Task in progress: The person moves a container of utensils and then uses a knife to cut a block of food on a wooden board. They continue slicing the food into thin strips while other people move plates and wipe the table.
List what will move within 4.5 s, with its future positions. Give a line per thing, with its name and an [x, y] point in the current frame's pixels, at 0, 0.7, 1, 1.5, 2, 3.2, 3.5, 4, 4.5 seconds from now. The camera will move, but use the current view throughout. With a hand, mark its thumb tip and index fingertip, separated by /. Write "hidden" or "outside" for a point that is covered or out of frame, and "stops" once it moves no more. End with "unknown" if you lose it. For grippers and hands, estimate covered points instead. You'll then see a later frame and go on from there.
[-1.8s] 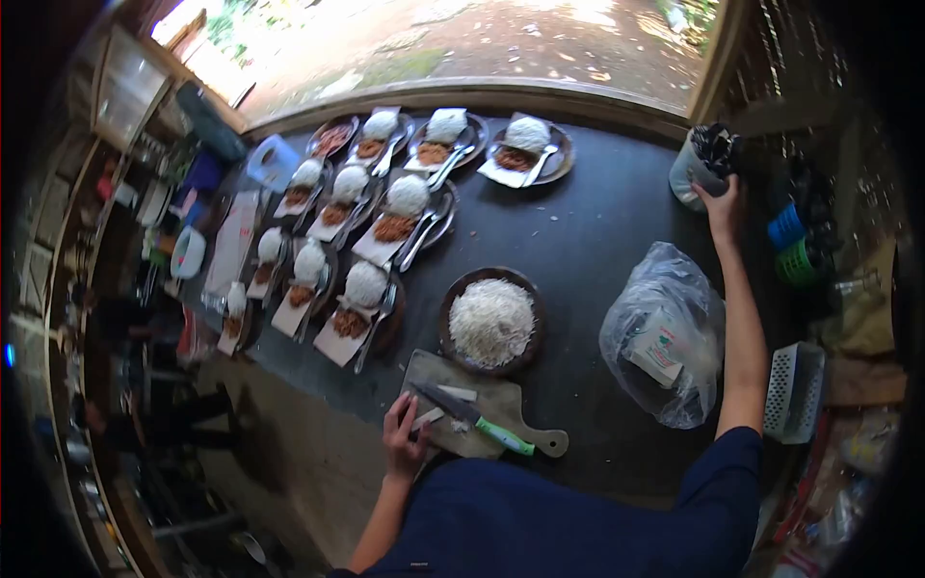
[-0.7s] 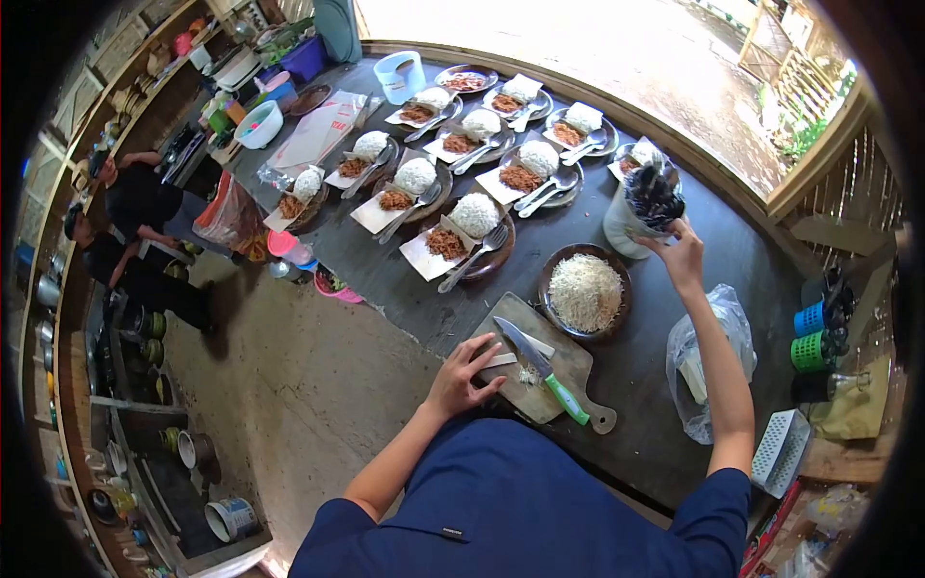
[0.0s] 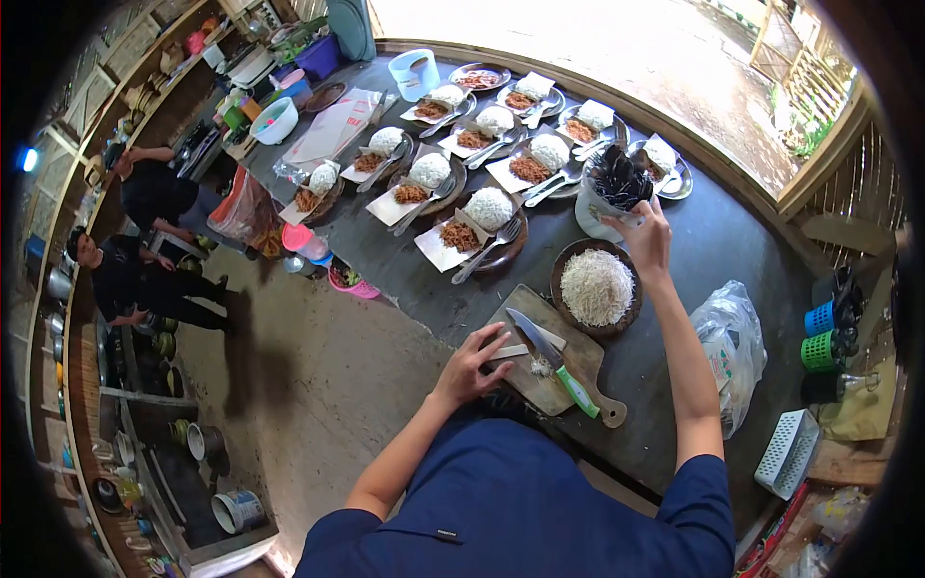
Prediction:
translucent plastic container of utensils: [611, 194] [618, 191] [591, 167] [305, 206] [301, 208] [359, 231] stops
knife with green handle: [554, 361] [554, 361] [554, 361] [554, 361] [554, 361] [552, 354] [560, 367] [532, 385] [525, 398]
left hand: [509, 367]/[508, 334] [586, 177]/[583, 173] [551, 161]/[558, 147] [297, 219]/[306, 195] [310, 230]/[313, 220] [516, 368]/[521, 350] stops
right hand: [606, 218]/[632, 214] [659, 198]/[635, 186] [583, 200]/[619, 171] [340, 251]/[378, 190] [325, 245]/[348, 188] [572, 397]/[586, 382] [570, 421]/[577, 407] [539, 429]/[546, 416] [527, 432]/[536, 421]

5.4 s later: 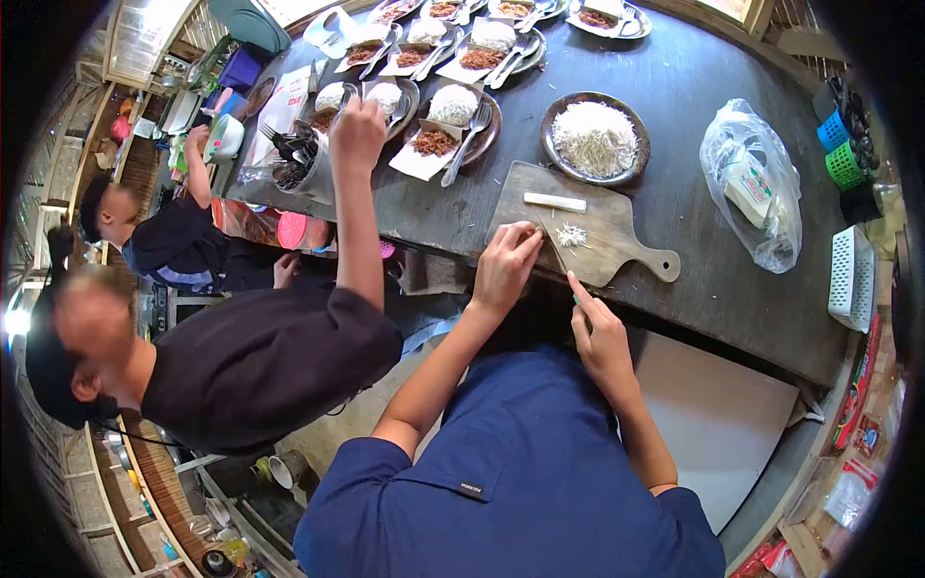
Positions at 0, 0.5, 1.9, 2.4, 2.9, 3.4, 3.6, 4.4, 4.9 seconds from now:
right hand: [576, 310]/[571, 272] [575, 309]/[573, 268] [569, 290]/[561, 248] [569, 292]/[559, 250] [568, 301]/[557, 258] [563, 298]/[557, 257] stops

